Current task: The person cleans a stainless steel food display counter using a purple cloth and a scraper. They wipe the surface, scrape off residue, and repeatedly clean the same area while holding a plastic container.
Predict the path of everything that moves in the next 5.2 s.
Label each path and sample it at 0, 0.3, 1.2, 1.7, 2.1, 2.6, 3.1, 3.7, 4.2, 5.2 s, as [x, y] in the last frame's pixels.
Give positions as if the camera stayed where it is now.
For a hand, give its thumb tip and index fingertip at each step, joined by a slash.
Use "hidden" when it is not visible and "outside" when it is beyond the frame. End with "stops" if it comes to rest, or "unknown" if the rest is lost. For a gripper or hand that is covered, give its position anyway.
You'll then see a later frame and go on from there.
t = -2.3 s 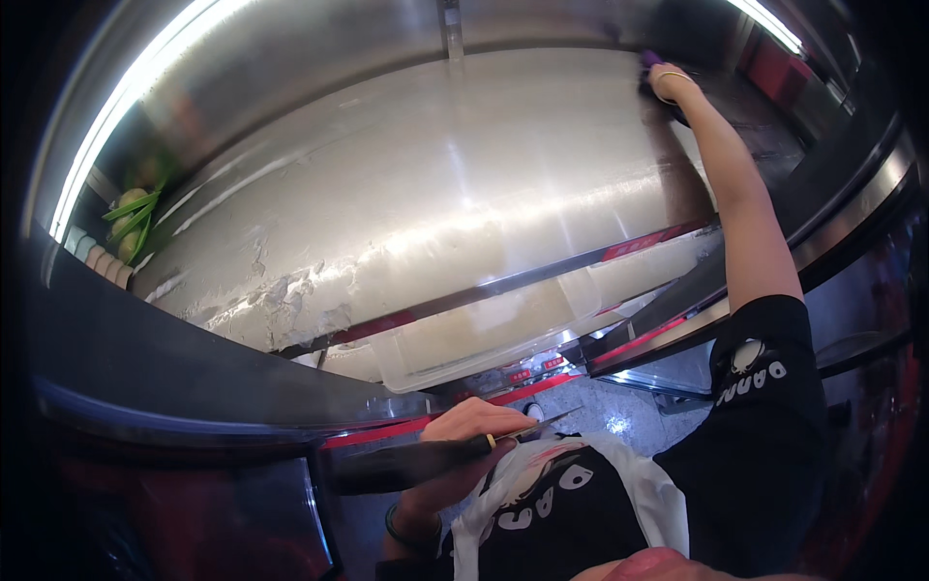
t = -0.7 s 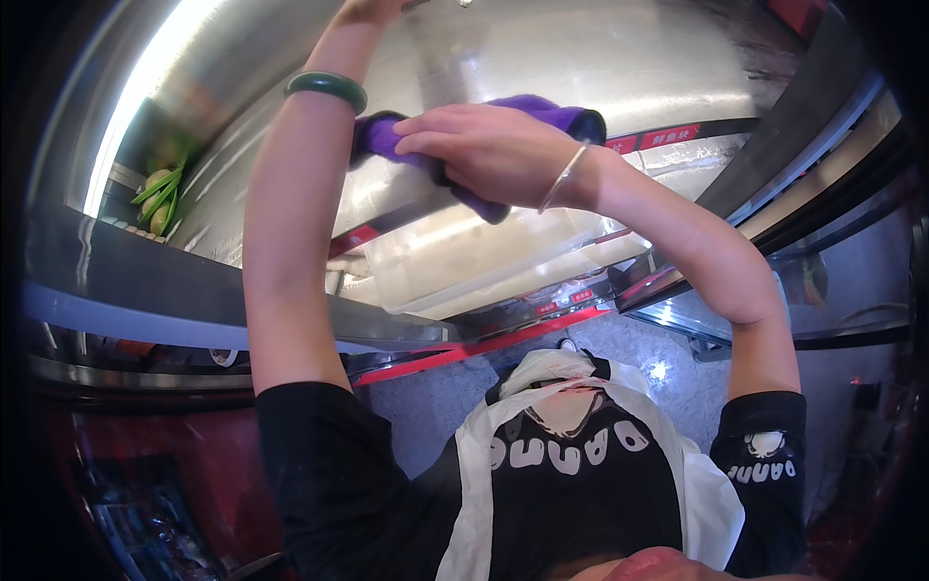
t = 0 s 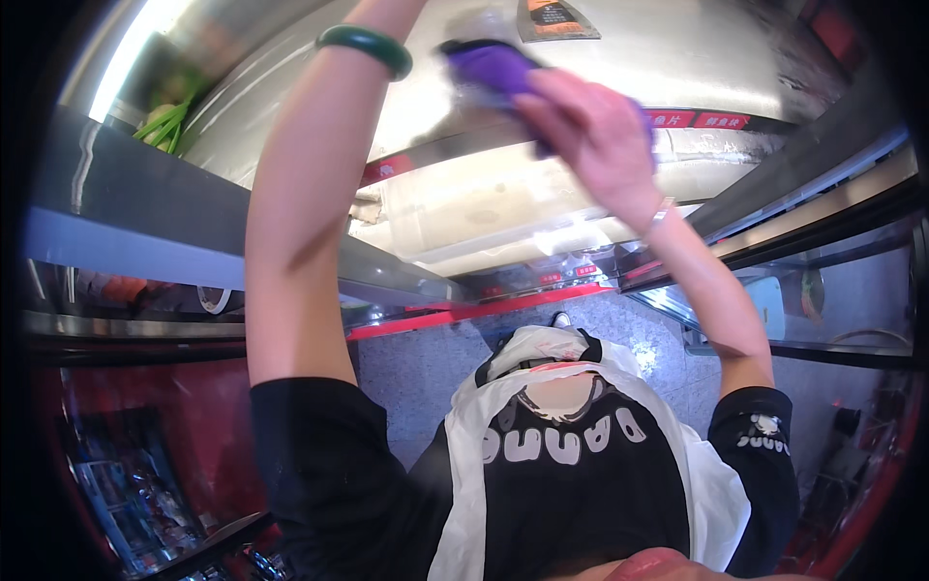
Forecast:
purple cloth: [530, 90] [580, 98] [571, 200] hidden hidden hidden hidden hidden [572, 196] [478, 12]
left hand: outside [622, 221]/[602, 218] [579, 192]/[555, 192] [602, 160]/[568, 154] [546, 128]/[537, 145] [538, 129]/[527, 142] [532, 136]/[519, 143] [532, 140]/[516, 143] [623, 269]/[598, 235] outside
right hand: [530, 137]/[507, 101] [633, 194]/[627, 164] [561, 175]/[535, 178] [612, 122]/[601, 132] [664, 128]/[648, 132] [664, 131]/[646, 133] [649, 137]/[629, 140] [568, 115]/[546, 122] [586, 151]/[577, 165] outside

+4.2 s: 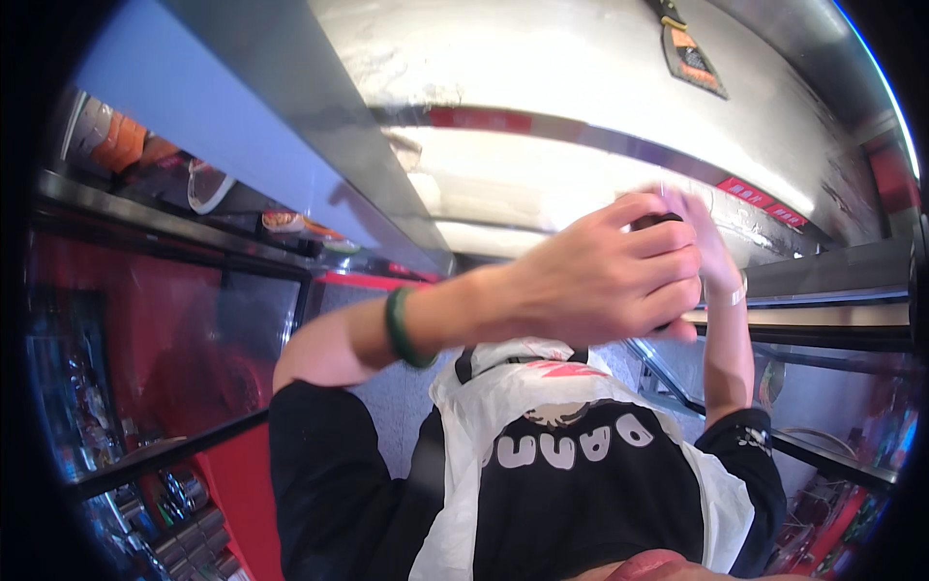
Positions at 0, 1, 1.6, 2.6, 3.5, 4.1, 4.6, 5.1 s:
purple cloth: [660, 232] [646, 24] [639, 50] [650, 91] [638, 82] [644, 85] [648, 90] [633, 72]
scraper with black and yellow handle: [681, 41] [681, 41] [675, 20] outside outside outside outside outside
left hand: [682, 315]/[671, 277] outside [683, 135]/[655, 102] [689, 184]/[684, 130] [671, 158]/[696, 124] stops

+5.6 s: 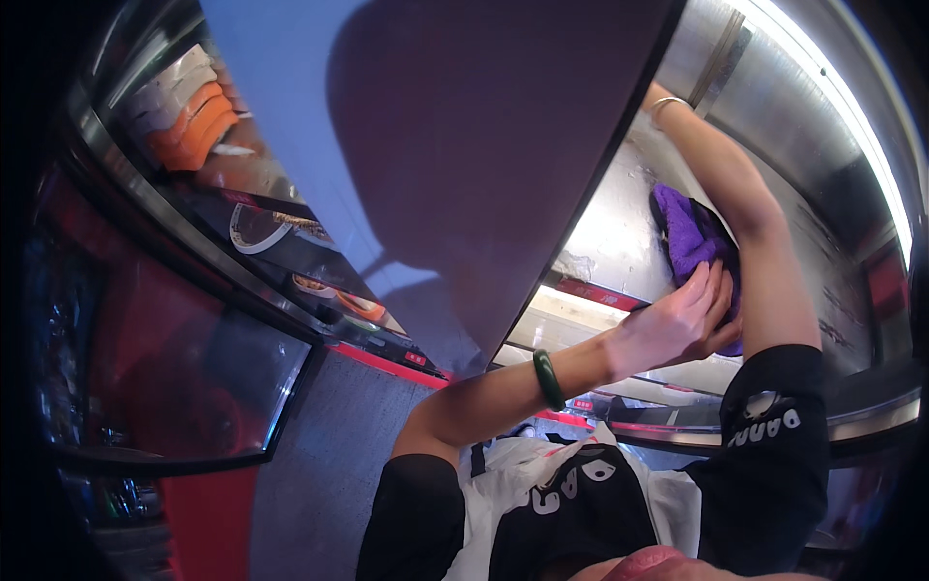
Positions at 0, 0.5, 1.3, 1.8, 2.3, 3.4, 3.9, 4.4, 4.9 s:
purple cloth: [697, 250] [705, 255] [712, 267] [733, 334] [714, 269] [716, 229] [720, 215] [729, 217] [535, 67]
scraper with black and yellow handle: [675, 71] [661, 66] [716, 165] [687, 262] [647, 95] [794, 236] [794, 236] [794, 236] hidden
left hand: [714, 322]/[735, 296] [716, 320]/[737, 296] [720, 315]/[733, 299] [720, 321]/[733, 307] [719, 317]/[731, 301] [402, 356]/[417, 349] [479, 256]/[487, 261] [468, 213]/[466, 229] [416, 281]/[387, 259]
right hand: [638, 26]/[654, 40] [642, 33]/[661, 45] [711, 105]/[709, 136] [671, 193]/[688, 227] [590, 102]/[602, 130] [715, 204]/[701, 184] [691, 157]/[686, 144] [698, 157]/[692, 141] [594, 96]/[581, 80]

